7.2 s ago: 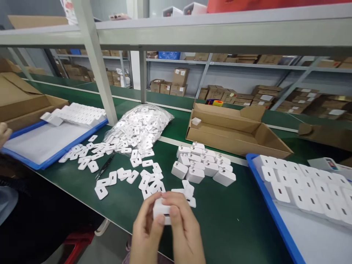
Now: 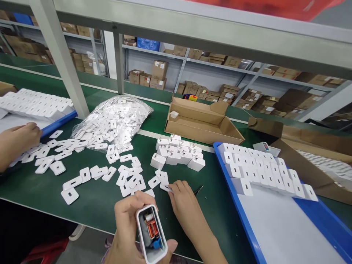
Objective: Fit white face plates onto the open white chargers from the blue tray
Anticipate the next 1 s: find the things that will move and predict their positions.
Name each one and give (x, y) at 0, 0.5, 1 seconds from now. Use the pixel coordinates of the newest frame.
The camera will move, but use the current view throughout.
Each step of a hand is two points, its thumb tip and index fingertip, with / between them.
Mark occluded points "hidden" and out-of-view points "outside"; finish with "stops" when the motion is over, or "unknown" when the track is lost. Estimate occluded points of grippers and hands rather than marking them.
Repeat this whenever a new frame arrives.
white charger: (151, 233) (168, 250) (171, 245)
white face plate: (166, 186) (184, 228) outside
left hand: (168, 225)/(147, 206) (159, 246)/(178, 233) (152, 243)/(190, 248)
right hand: (172, 190)/(166, 192) (196, 227)/(183, 234) (174, 249)/(170, 258)

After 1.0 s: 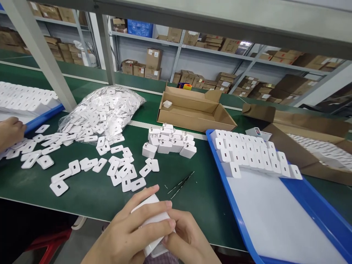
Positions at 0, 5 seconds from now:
white charger: (151, 222) (252, 178)
right hand: (156, 226)/(155, 235) (244, 186)/(247, 173)

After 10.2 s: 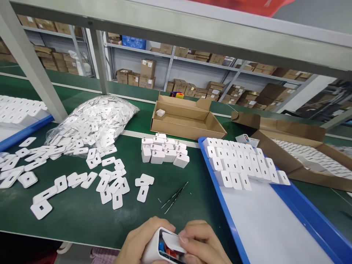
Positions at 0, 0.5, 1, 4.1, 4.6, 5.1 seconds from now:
white charger: hidden hidden (148, 246) (247, 183) stops
white charger: (181, 161) (181, 161) (181, 161) (181, 161) (179, 165) (114, 203)

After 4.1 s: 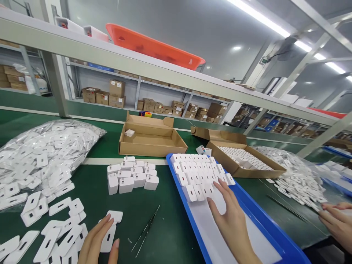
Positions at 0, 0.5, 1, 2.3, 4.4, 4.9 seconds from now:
white charger: (151, 183) (148, 185) outside outside outside outside
white face plate: (101, 220) (101, 220) (101, 220) outside outside outside
right hand: (206, 198)/(208, 184) (151, 189)/(147, 181) (105, 228)/(101, 234) outside unknown

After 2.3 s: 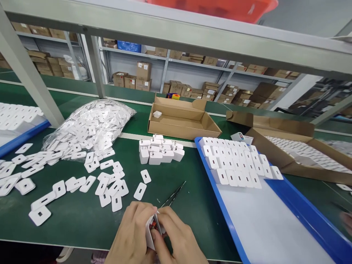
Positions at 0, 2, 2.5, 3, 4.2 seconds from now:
white charger: (153, 232) (157, 245) (158, 241) (165, 231) (154, 231)
white face plate: (157, 224) (162, 243) (160, 246) (166, 240) (156, 243)
left hand: (143, 226)/(158, 211) (161, 250)/(166, 239) (153, 235)/(162, 234) (163, 227)/(159, 212) (152, 226)/(145, 213)

